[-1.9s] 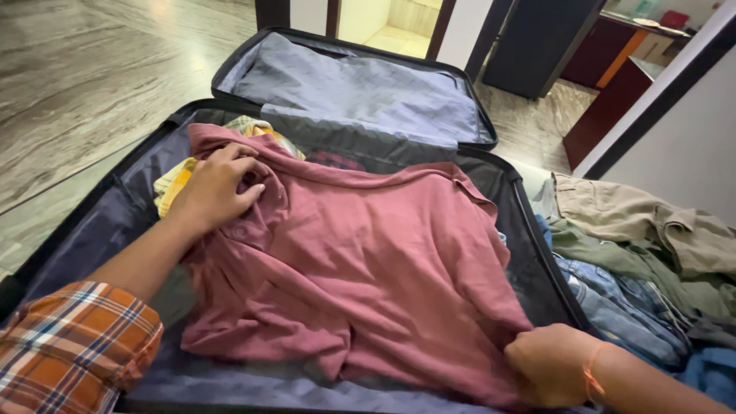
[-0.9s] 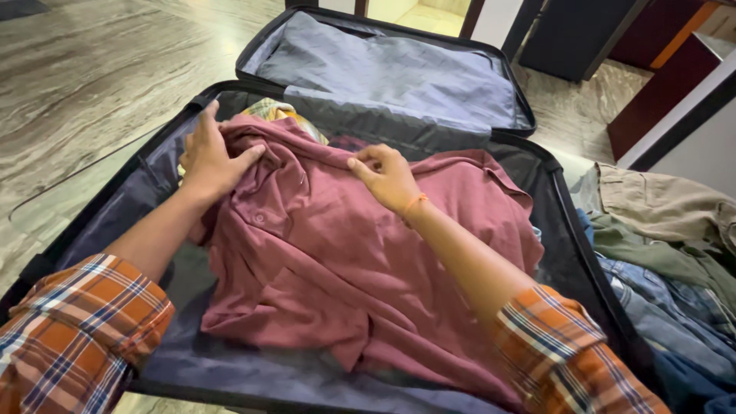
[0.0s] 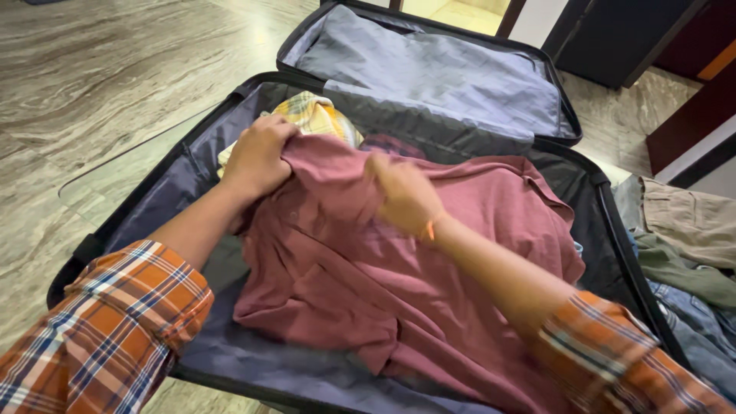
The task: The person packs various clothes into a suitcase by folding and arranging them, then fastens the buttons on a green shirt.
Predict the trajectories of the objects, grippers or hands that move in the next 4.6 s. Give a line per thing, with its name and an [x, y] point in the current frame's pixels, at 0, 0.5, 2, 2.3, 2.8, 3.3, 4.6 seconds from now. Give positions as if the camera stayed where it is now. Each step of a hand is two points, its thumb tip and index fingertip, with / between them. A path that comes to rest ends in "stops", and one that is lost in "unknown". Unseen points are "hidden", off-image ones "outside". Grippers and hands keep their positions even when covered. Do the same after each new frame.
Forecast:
dusty pink polo shirt: [397, 265] [394, 261] [410, 258] [403, 260] [405, 265] [403, 267] [407, 249]
left hand: [285, 153]/[298, 136] [277, 171]/[283, 139] [250, 353]/[274, 302] [249, 319]/[285, 283] [242, 307]/[258, 294] [309, 336]/[375, 287] [348, 284]/[362, 251]
right hand: [375, 195]/[366, 176] [477, 203]/[497, 195] [545, 384]/[552, 352] [555, 361]/[552, 357] [536, 380]/[546, 372] [416, 351]/[424, 342] [402, 389]/[399, 358]

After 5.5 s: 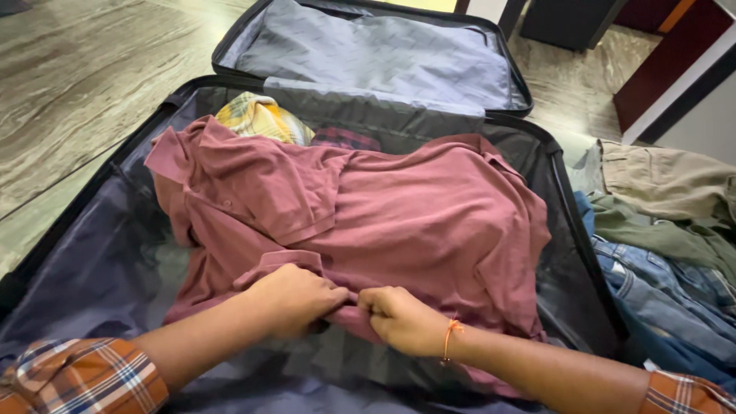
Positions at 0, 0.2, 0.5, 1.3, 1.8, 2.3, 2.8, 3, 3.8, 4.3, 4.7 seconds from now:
dusty pink polo shirt: [359, 236] [353, 235] [354, 222] [358, 214] [358, 220] [350, 258] [354, 213] [343, 199] [338, 188] stops
left hand: [323, 328]/[334, 306] [304, 331]/[309, 318] [288, 332]/[297, 327] [240, 275]/[249, 248] [179, 249]/[203, 220] [105, 327]/[137, 321] [125, 160]/[151, 147] [137, 126]/[165, 121] [253, 260]/[267, 176] [212, 203]/[257, 171] [204, 197]/[257, 170]
right hand: [377, 321]/[363, 322] [372, 347]/[376, 321] [507, 316]/[476, 268] [561, 254]/[575, 262] [565, 295]/[584, 291] [589, 390]/[575, 367] [563, 203]/[554, 200] [540, 177]/[532, 174] [428, 187]/[438, 149] [426, 191]/[437, 156] [349, 120]/[363, 105]

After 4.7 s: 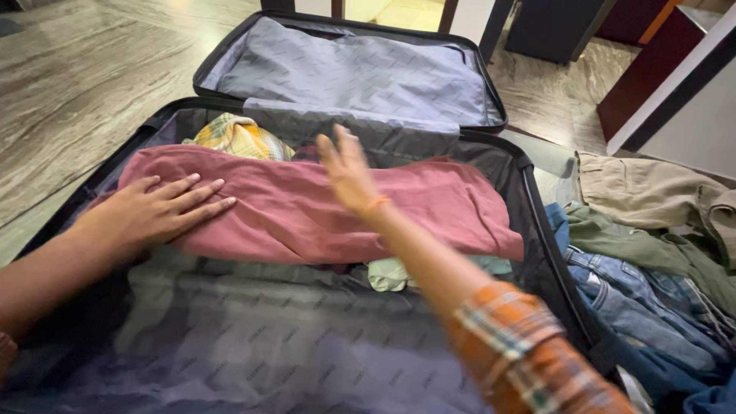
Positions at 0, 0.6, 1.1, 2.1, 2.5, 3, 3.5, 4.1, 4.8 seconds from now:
dusty pink polo shirt: [322, 212] [341, 214] [339, 213] [353, 197] [425, 201] [427, 211] [424, 213] [369, 193] [381, 216]
left hand: [177, 224]/[232, 196] [220, 177]/[146, 153] [192, 179]/[121, 142] [234, 193]/[230, 159] [261, 215]/[268, 183] [311, 229]/[313, 208] [376, 201]/[366, 200] [301, 153]/[307, 147] [364, 173]/[376, 178]
right hand: [323, 142]/[340, 126] [290, 163]/[261, 166] [284, 164]/[256, 170] [325, 145]/[330, 129] [479, 152]/[484, 162] [462, 142]/[484, 114] [424, 171]/[423, 160] [424, 155]/[400, 152] [399, 195]/[412, 163]

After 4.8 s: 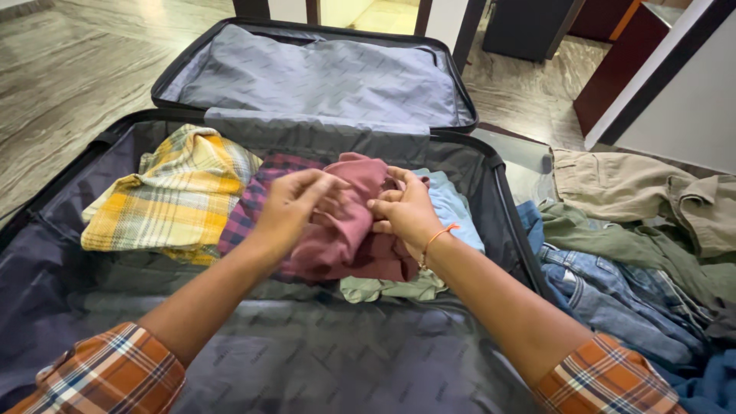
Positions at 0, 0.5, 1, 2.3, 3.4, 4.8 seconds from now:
dusty pink polo shirt: [351, 224] [386, 221] [375, 224] [291, 198] stops
left hand: [329, 182]/[343, 186] [360, 229]/[354, 195] [358, 242]/[350, 227] [295, 242]/[289, 177] [295, 249]/[293, 190] [295, 247]/[292, 190]
right hand: [369, 202]/[383, 170] [424, 189]/[424, 187] [383, 217]/[417, 188] [305, 258]/[300, 167] [298, 266]/[305, 183] [621, 247]/[626, 245]

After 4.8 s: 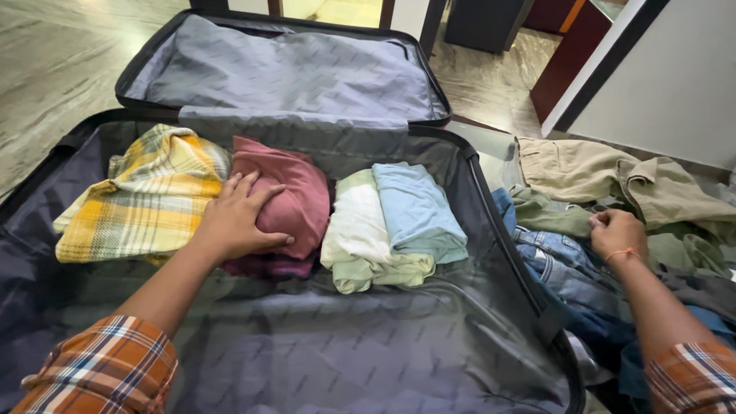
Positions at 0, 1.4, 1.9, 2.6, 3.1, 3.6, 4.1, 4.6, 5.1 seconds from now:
dusty pink polo shirt: [282, 198] [286, 157] stops
olive green shirt: [609, 230] [313, 134] [349, 229] [337, 237] [376, 235] [389, 237] [357, 238] [376, 246] [372, 233]
left hand: [289, 244]/[281, 187] [328, 238]/[302, 163] [299, 182]/[290, 169] [172, 180]/[164, 188] [271, 151]/[316, 223] [320, 210]/[310, 172] [246, 222]/[223, 241] [268, 212]/[250, 210] [273, 177]/[284, 172]
right hand: [589, 223]/[593, 222] outside [306, 210]/[293, 170] [355, 219]/[360, 191] [392, 162]/[392, 173] [331, 330]/[314, 337] [330, 250]/[343, 221] [292, 335]/[285, 324] [322, 238]/[324, 231]

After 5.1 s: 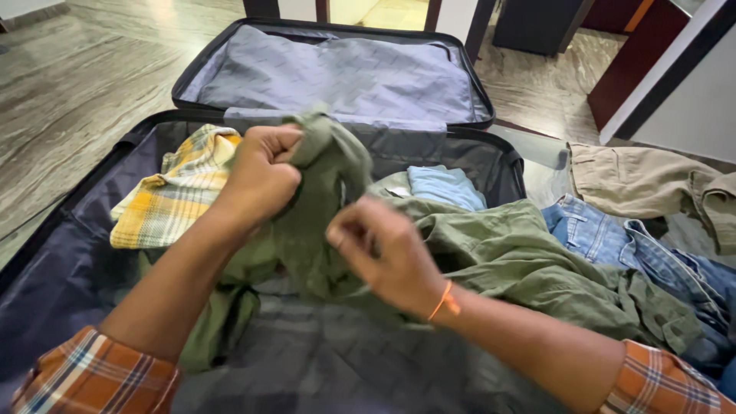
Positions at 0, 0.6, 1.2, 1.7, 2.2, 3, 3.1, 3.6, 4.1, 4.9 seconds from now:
olive green shirt: [385, 236] [393, 271] [377, 221] [352, 193] [345, 217] [360, 237] [360, 237] [363, 243] [361, 247] [360, 252]
left hand: [293, 174]/[303, 170] [346, 207]/[360, 191] [281, 125]/[282, 109] [127, 87]/[123, 80] [153, 175]/[140, 149] [338, 280]/[331, 251] [327, 260]/[327, 246] [319, 233]/[319, 231] [304, 236]/[327, 221] [318, 224]/[323, 217]
right hand: [336, 239]/[338, 232] [392, 215]/[388, 184] [426, 198]/[428, 170] [578, 73]/[566, 66] [444, 137]/[436, 103] [363, 238]/[370, 246] [361, 238]/[364, 244] [368, 251]/[366, 239] [374, 246]/[367, 230] [381, 239]/[375, 220]

